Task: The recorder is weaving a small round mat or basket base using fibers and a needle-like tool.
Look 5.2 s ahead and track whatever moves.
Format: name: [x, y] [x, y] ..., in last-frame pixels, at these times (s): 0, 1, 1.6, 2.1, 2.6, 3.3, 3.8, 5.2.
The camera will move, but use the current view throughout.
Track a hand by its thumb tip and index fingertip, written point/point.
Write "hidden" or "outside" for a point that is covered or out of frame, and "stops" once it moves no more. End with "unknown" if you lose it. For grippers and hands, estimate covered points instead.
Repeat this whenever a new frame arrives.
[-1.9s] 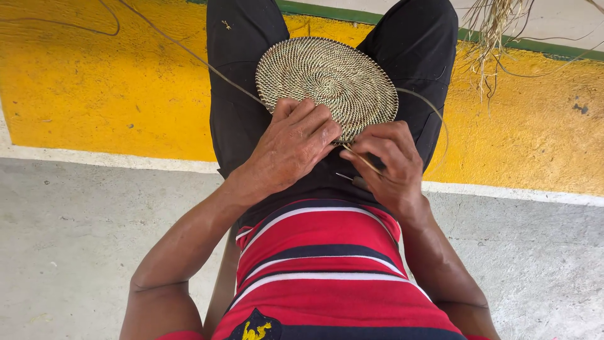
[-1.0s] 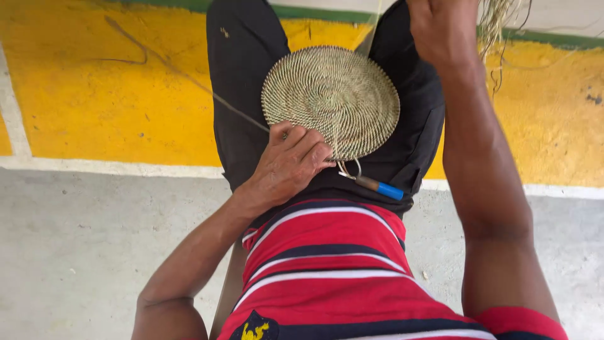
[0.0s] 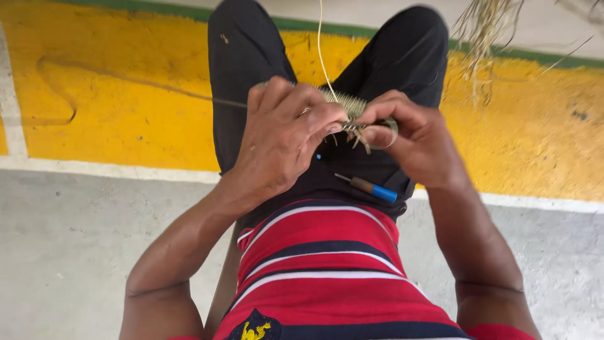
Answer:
round woven mat: [330, 109] [346, 109] [346, 112] [352, 115] [337, 109] [341, 105] stops
pale weaving fiber strand: [322, 61] [334, 48] [353, 26] [358, 66] [392, 45] [408, 52] [410, 59] [344, 80]
left hand: [336, 129]/[341, 116] [345, 93]/[341, 93] [347, 92]/[349, 97] [351, 103]/[367, 105] [346, 98]/[356, 90] [342, 99]/[354, 100] [338, 105]/[354, 103] [344, 117]/[353, 118]
right hand: [365, 134]/[364, 123] [365, 79]/[345, 89] [358, 49]/[351, 69] [362, 4]/[382, 32] outside [383, 117]/[396, 111] [364, 116]/[375, 113] [337, 47]/[358, 64]

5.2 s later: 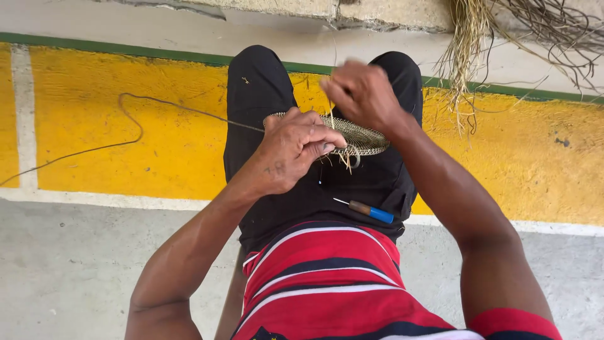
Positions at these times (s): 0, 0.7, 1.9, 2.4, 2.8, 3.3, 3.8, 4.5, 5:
round woven mat: [330, 134] [332, 147] [326, 126] [331, 132] [329, 132] [334, 134] [333, 125] [329, 124] [326, 127]
pale weaving fiber strand: [331, 111] [356, 64] [429, 86] [382, 189] [351, 63] [341, 70] [384, 70] [413, 45] [400, 118]
left hand: [332, 147]/[341, 147] [326, 135]/[333, 124] [332, 112]/[343, 115] [332, 121]/[347, 122] [332, 124]/[342, 124] [334, 123]/[344, 126] [334, 115]/[337, 114] [332, 114]/[339, 113] [322, 120]/[339, 115]
right hand: [324, 83]/[344, 97] outside [349, 127]/[354, 122] [346, 116]/[337, 111] [372, 34]/[368, 40] [345, 17]/[360, 43] outside/[516, 4] [361, 116]/[372, 108] [341, 123]/[346, 117]

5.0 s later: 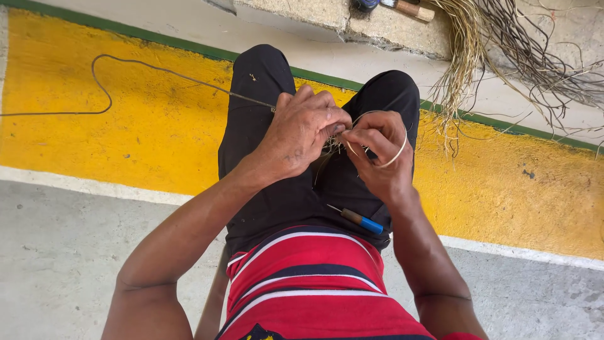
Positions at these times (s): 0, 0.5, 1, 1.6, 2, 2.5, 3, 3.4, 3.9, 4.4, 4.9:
round woven mat: [334, 140] [341, 147] [349, 145] [347, 143] [340, 143] [336, 145] [339, 146] [344, 153] [349, 148] [356, 141] [344, 144]
pale weaving fiber strand: [405, 140] [357, 202] [364, 98] [378, 73] [407, 56] [404, 82] [380, 148] [356, 206] [338, 158] [354, 82] [363, 84]
left hand: [331, 133]/[348, 130] [340, 145]/[352, 141] [344, 138]/[351, 137] [335, 136]/[349, 130] [330, 141]/[349, 134] [328, 142]/[347, 134] [322, 148]/[347, 137] [329, 152]/[352, 144] [336, 153]/[349, 150] [340, 121]/[350, 111] [369, 99]/[365, 100]
right hand: [349, 137]/[356, 132] [355, 120]/[351, 117] [353, 103]/[358, 117] [424, 4]/[412, 21] [371, 138]/[391, 122] [359, 141]/[368, 134] [358, 141]/[355, 128] [346, 138]/[342, 136] [339, 104]/[351, 119] [383, 71]/[368, 95] [389, 145]/[386, 127]

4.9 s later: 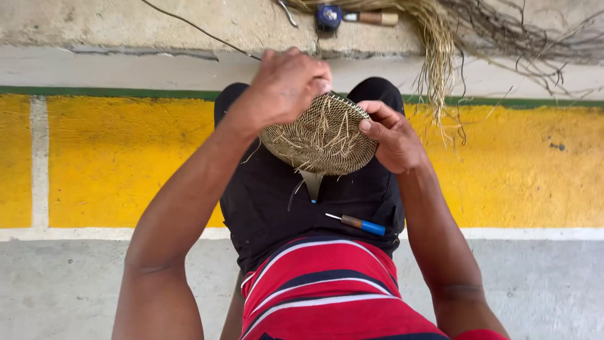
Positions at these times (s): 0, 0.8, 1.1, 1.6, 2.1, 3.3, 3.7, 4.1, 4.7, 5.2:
round woven mat: [319, 134] [328, 150] [333, 157] [329, 158] [322, 165] [319, 146] [327, 152] [335, 152] [331, 150] [325, 149]
pale weaving fiber strand: [314, 73] [326, 72] [336, 96] [395, 71] [385, 117] [370, 209] [333, 127] [346, 105] [374, 99] [356, 86]
left hand: [328, 87]/[327, 89] [331, 131]/[325, 128] [328, 144]/[330, 144] [318, 151]/[345, 144] [313, 160]/[340, 151] [312, 163]/[342, 157] [319, 157]/[341, 147] [333, 142]/[334, 140] [330, 137]/[337, 136] [318, 140]/[335, 135]
right hand: [362, 125]/[356, 110] [371, 136]/[356, 134] [342, 128]/[335, 138] [416, 155]/[426, 140] [345, 170]/[350, 163] [336, 153]/[328, 156] [336, 117]/[332, 120] [340, 110]/[343, 125] [458, 41]/[442, 59] [348, 147]/[354, 135]

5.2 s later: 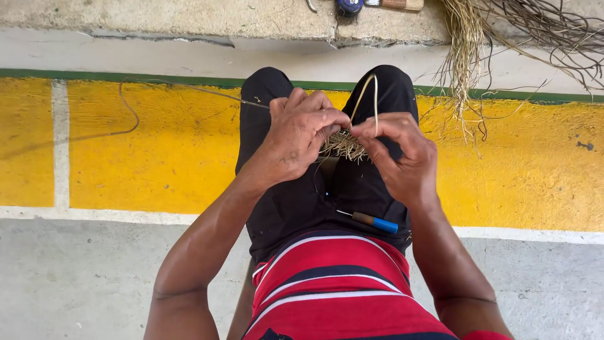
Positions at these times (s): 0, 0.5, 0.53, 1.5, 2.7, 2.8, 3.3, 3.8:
pale weaving fiber strand: [373, 76] [376, 89] [375, 92] [351, 94] [361, 71] [361, 70] [364, 77] [359, 99]
left hand: [329, 132]/[347, 127] [331, 132]/[347, 129] [330, 132]/[347, 129] [326, 131]/[346, 125] [328, 128]/[334, 123] [328, 126]/[334, 121] [326, 129]/[336, 124] [326, 139]/[338, 128]
right hand: [361, 141]/[368, 128] [347, 144]/[351, 137] [347, 144]/[350, 137] [348, 93]/[340, 101] [345, 132]/[351, 119] [345, 131]/[349, 122] [342, 135]/[350, 128] [337, 142]/[343, 136]

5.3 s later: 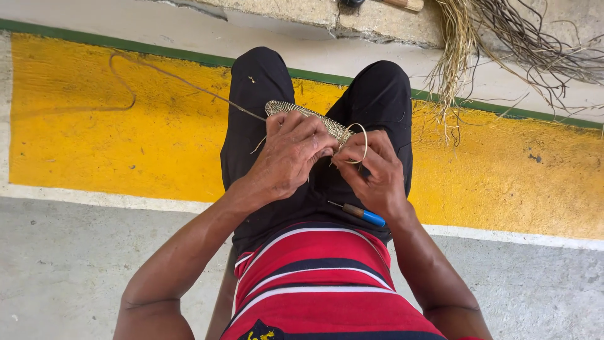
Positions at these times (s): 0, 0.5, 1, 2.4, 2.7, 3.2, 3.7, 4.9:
pale weaving fiber strand: [362, 128] [372, 132] [362, 134] [323, 133] [321, 139] [317, 123] [323, 137] [323, 128]
blue-handled awl: [360, 212] [360, 212] [360, 212] [352, 201] [349, 203] [347, 201] [342, 198] [339, 195]
left hand: [321, 153]/[334, 143] [319, 154]/[333, 144] [319, 153]/[332, 144] [336, 173]/[329, 160] [334, 176]/[329, 165] [334, 173]/[329, 161] [329, 172]/[331, 160] [330, 164]/[337, 155]
right hand: [335, 162]/[339, 155] [348, 168]/[354, 163] [330, 165]/[335, 158] [351, 201]/[352, 181] [345, 200]/[348, 181] [344, 200]/[342, 173] [343, 197]/[341, 172] [338, 195]/[338, 170]

